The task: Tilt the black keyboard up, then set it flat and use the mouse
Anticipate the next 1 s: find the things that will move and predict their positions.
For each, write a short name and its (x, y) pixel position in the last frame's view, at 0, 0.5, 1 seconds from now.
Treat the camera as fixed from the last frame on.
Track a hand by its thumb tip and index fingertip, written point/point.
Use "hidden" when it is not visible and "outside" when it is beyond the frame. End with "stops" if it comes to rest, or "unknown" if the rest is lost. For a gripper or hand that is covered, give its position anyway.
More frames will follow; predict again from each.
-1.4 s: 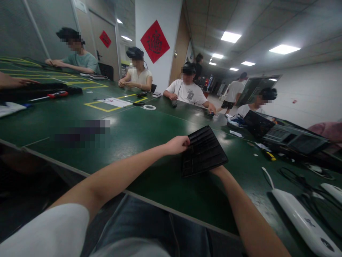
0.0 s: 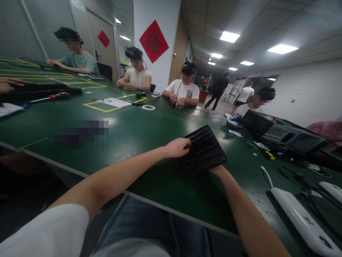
left hand: (188, 149)/(189, 150) (182, 138)/(183, 139) (192, 153)/(191, 147)

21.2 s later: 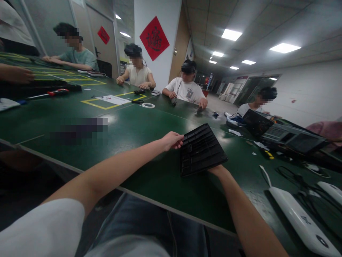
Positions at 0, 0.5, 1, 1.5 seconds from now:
left hand: (184, 137)/(183, 140) (191, 147)/(191, 146) (190, 146)/(188, 149) (187, 147)/(189, 150)

